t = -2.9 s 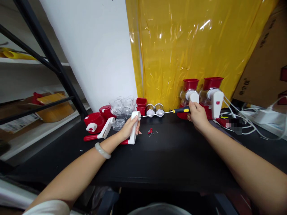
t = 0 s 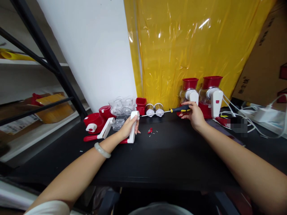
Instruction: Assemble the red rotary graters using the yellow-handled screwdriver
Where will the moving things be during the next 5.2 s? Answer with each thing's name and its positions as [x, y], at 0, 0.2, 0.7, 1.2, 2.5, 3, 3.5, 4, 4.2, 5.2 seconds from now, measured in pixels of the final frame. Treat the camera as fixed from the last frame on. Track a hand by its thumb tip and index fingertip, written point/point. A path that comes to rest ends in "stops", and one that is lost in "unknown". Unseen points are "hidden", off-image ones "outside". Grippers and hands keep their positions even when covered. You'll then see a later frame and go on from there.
right hand: [187, 105]/[184, 104] [186, 107]/[184, 104] [185, 103]/[185, 105] [186, 105]/[184, 105] [187, 102]/[184, 104] [184, 102]/[184, 104] [189, 100]/[184, 105] [185, 104]/[185, 104] [185, 102]/[185, 104] [186, 107]/[183, 105]

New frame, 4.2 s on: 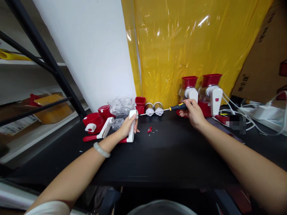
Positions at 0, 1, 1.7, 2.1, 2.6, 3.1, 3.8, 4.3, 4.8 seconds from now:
white crank handle with red grip: [132, 129] [134, 127] [135, 123] stops
left hand: [137, 114]/[136, 125] [139, 112]/[138, 119] [137, 104]/[140, 115] [137, 105]/[140, 117] [136, 105]/[140, 116] stops
right hand: [184, 100]/[184, 103] [185, 106]/[183, 103] [181, 106]/[179, 105] [180, 108]/[178, 107] [180, 105]/[179, 108] [180, 107]/[179, 106] [181, 102]/[181, 107] [185, 104]/[179, 107] [183, 105]/[179, 104]

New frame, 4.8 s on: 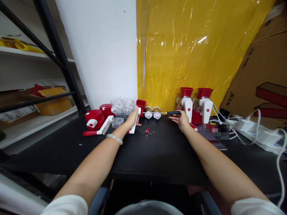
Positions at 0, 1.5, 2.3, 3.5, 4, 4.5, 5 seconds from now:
right hand: [179, 112]/[176, 111] [180, 111]/[176, 110] [179, 107]/[177, 113] [180, 107]/[177, 110] [184, 107]/[176, 111] [182, 110]/[178, 108] [181, 108]/[177, 109]

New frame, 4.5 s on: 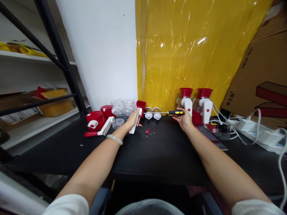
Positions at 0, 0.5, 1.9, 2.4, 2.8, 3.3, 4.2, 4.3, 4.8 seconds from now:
right hand: [182, 110]/[178, 108] [181, 108]/[177, 109] [181, 108]/[179, 108] [179, 110]/[178, 109] [179, 110]/[177, 110] [179, 110]/[177, 111] [178, 110]/[175, 109] [178, 110]/[175, 109] [177, 107]/[175, 111]

